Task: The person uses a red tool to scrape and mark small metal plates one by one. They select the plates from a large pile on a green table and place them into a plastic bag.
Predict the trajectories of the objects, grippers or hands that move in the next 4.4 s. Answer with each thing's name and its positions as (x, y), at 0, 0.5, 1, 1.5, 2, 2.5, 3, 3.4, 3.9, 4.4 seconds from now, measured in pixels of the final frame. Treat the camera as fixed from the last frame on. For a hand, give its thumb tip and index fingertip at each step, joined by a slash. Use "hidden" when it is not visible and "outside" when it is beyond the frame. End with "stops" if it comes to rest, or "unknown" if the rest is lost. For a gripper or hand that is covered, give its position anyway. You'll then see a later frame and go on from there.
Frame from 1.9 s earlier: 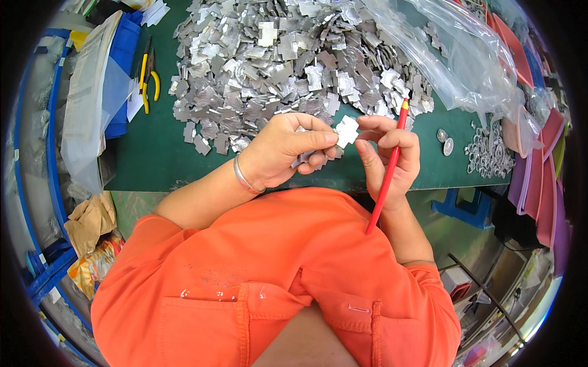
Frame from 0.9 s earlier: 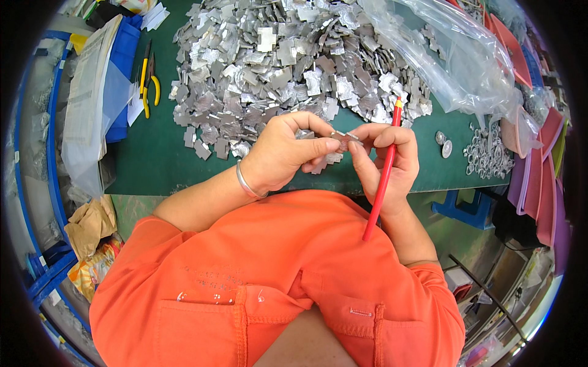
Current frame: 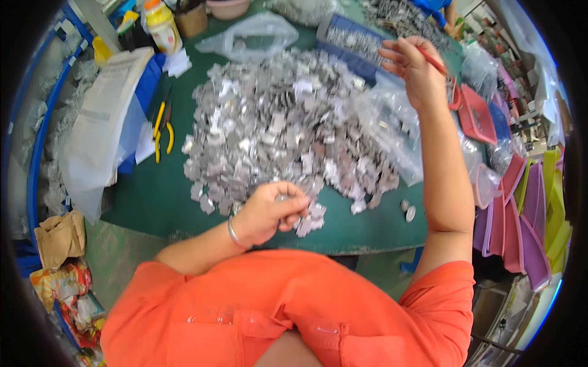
red scraping tool: (432, 61) (329, 224) (354, 232) (355, 228) (360, 234) (356, 234) (344, 227) (353, 227) (353, 231) (374, 228)
small metal plate: hidden (320, 211) (329, 214) (331, 214) (335, 209) (331, 208) (309, 192) hidden hidden hidden
small metal plate: hidden hidden hidden hidden hidden hidden hidden (330, 209) (332, 215) (352, 226)
handful of metal plates: hidden hidden (300, 227) (299, 209) (298, 208) (298, 220) (294, 213) (297, 215) (301, 221) (288, 212)
left hand: (304, 198)/(303, 201) (312, 201)/(312, 204) (320, 206)/(319, 220) (320, 216)/(319, 213) (321, 204)/(319, 209) (318, 202)/(321, 211) (299, 182)/(314, 196) (313, 196)/(314, 200) (323, 210)/(321, 215) (305, 191)/(306, 197)
right hand: (401, 39)/(401, 41) (321, 216)/(333, 211) (333, 220)/(354, 216) (343, 208)/(359, 208) (339, 216)/(361, 217) (338, 216)/(357, 218) (332, 217)/(345, 214) (335, 216)/(354, 216) (345, 212)/(355, 218) (370, 211)/(378, 215)

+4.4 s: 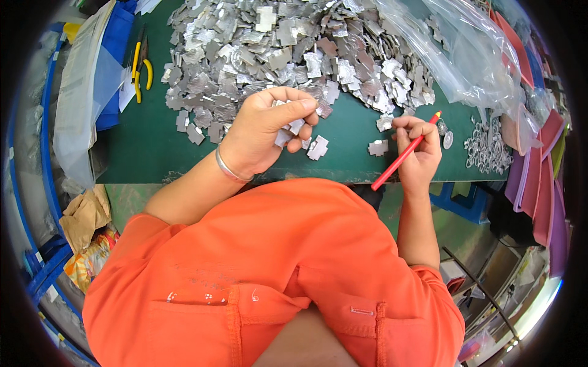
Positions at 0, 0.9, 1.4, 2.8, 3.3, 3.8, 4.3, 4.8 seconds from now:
red scraping tool: (406, 151) (394, 149) (396, 155) (368, 115) (389, 153) stops
small metal plate: (378, 148) (345, 124) (341, 120) hidden hidden hidden hidden hidden
handful of metal plates: (288, 130) (308, 133) (305, 133) (294, 131) (310, 124) (310, 125) (308, 120) (311, 141)
left hand: (309, 100)/(311, 108) (331, 110)/(331, 119) (324, 107)/(325, 116) (312, 98)/(316, 107) (340, 131)/(340, 125) (339, 139)/(336, 131) (337, 128)/(335, 115) (335, 114)/(336, 127)
right hand: (400, 129)/(411, 135) (370, 113)/(381, 116) (373, 123)/(386, 114) (363, 102)/(373, 99) (362, 127)/(386, 128) (359, 134)/(388, 142) (369, 128)/(395, 132) (364, 133)/(392, 135)

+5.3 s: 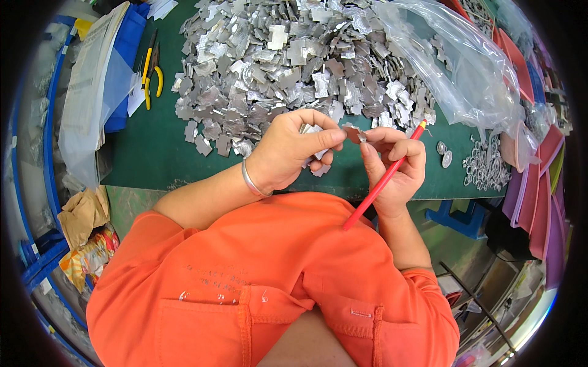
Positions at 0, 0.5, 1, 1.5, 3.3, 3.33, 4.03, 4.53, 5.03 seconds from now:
red scraping tool: (387, 175) (394, 175) (385, 172) (374, 169) (385, 175) (385, 176) (378, 149) (454, 73) (391, 97)
small metal plate: (355, 134) (356, 134) (318, 134) hidden hidden hidden hidden hidden hidden
small metal plate: (321, 167) (321, 167) (321, 167) (344, 150) (354, 144) (355, 144) hidden hidden hidden
handful of metal plates: (314, 146) (314, 148) (300, 150) (306, 154) (311, 157) (311, 157) hidden hidden hidden
left hand: (339, 129)/(339, 135) (338, 130)/(339, 136) (312, 110)/(328, 119) (321, 131)/(322, 138) (333, 134)/(335, 135) (333, 136)/(335, 135) (324, 68)/(395, 115) (380, 82)/(396, 92) (359, 68)/(366, 63)
right hand: (362, 147)/(390, 153) (381, 138)/(398, 144) (366, 138)/(385, 147) (349, 153)/(375, 158) (366, 152)/(386, 158) (366, 152)/(387, 158) (357, 136)/(363, 126) (440, 51)/(454, 53) (382, 87)/(390, 85)

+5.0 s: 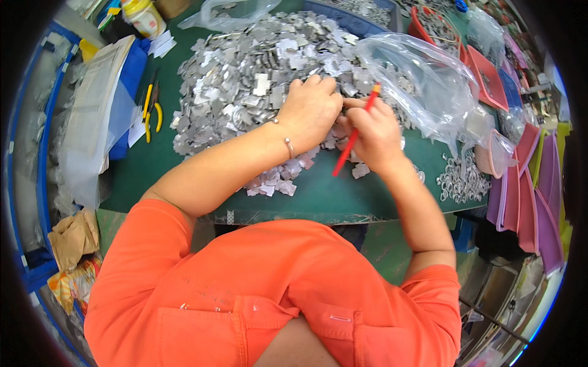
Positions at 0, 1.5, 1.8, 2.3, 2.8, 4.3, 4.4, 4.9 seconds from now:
red scraping tool: (356, 129) (345, 209) (340, 216) (322, 193) (322, 192) (317, 184) (317, 182) (318, 166)
small metal plate: hidden (317, 183) (309, 187) (289, 168) (292, 162) (292, 161) (291, 160) (284, 150)
left hand: (328, 107)/(333, 102) (306, 185)/(308, 176) (294, 187)/(297, 181) (276, 166)/(276, 156) (275, 157)/(283, 156) (275, 166)/(276, 155) (275, 164)/(276, 155) (265, 150)/(264, 142)
right hand: (348, 121)/(355, 118) (326, 188)/(345, 197) (317, 193)/(336, 204) (300, 176)/(324, 171) (300, 170)/(317, 182) (300, 165)/(320, 168) (300, 164)/(320, 168) (301, 142)/(322, 141)

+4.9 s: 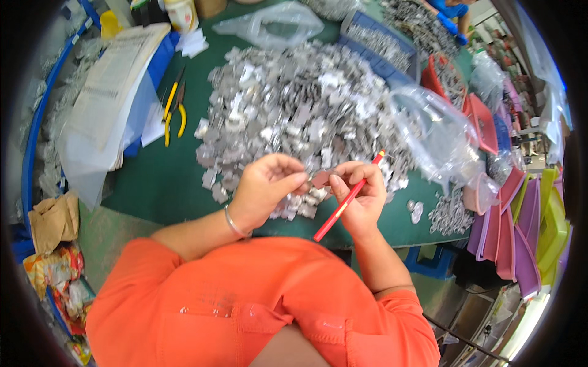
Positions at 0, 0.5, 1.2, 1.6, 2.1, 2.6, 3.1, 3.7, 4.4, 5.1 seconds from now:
red scraping tool: (349, 197) (448, 62) (341, 155) (338, 207) (348, 206) (350, 218) (348, 210) (352, 208) (349, 220) (356, 181)
small metal plate: hidden hidden hidden (314, 176) (319, 185) (322, 189) (325, 186) (324, 185) (325, 184) hidden
left hand: (303, 176)/(302, 168) (286, 168)/(285, 161) (292, 170)/(294, 162) (305, 175)/(312, 169) (304, 181)/(313, 174) (307, 183)/(312, 180) (309, 189)/(312, 181) (310, 192)/(313, 181) (303, 181)/(311, 180) (310, 183)/(309, 177)
right hand: (337, 174)/(356, 176) (437, 57)/(435, 57) (327, 140)/(338, 145) (319, 187)/(336, 196) (333, 188)/(350, 190) (330, 196)/(351, 206) (332, 191)/(349, 198) (336, 191)/(355, 191) (333, 198)/(345, 212) (339, 162)/(356, 166)

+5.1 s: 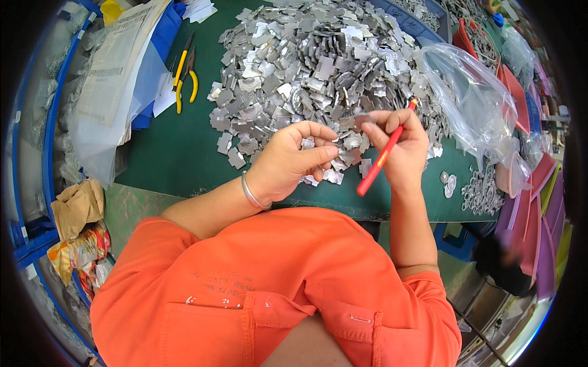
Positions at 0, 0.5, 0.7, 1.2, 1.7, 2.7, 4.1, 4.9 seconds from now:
red scraping tool: (387, 148) (378, 179) (389, 177) (392, 182) (397, 204) (376, 179) (397, 208) (366, 151)
small metal plate: (364, 121) (355, 158) (353, 149) (362, 157) (375, 171) hidden hidden hidden
small metal plate: hidden hidden hidden hidden hidden (362, 166) (374, 174) hidden
handful of metal plates: (309, 144) (313, 149) (312, 147) (313, 155) (332, 165) (337, 166) (336, 174) (321, 164)
left hand: (335, 148)/(334, 141) (342, 153)/(345, 146) (341, 157)/(342, 142) (345, 167)/(343, 157) (359, 176)/(358, 164) (354, 162)/(353, 159) (358, 161)/(360, 167) (334, 146)/(345, 149)
right hand: (368, 125)/(387, 130) (357, 159)/(378, 164) (373, 152)/(388, 154) (370, 162)/(392, 160) (379, 182)/(400, 191) (363, 175)/(379, 172) (376, 181)/(401, 196) (352, 150)/(370, 147)

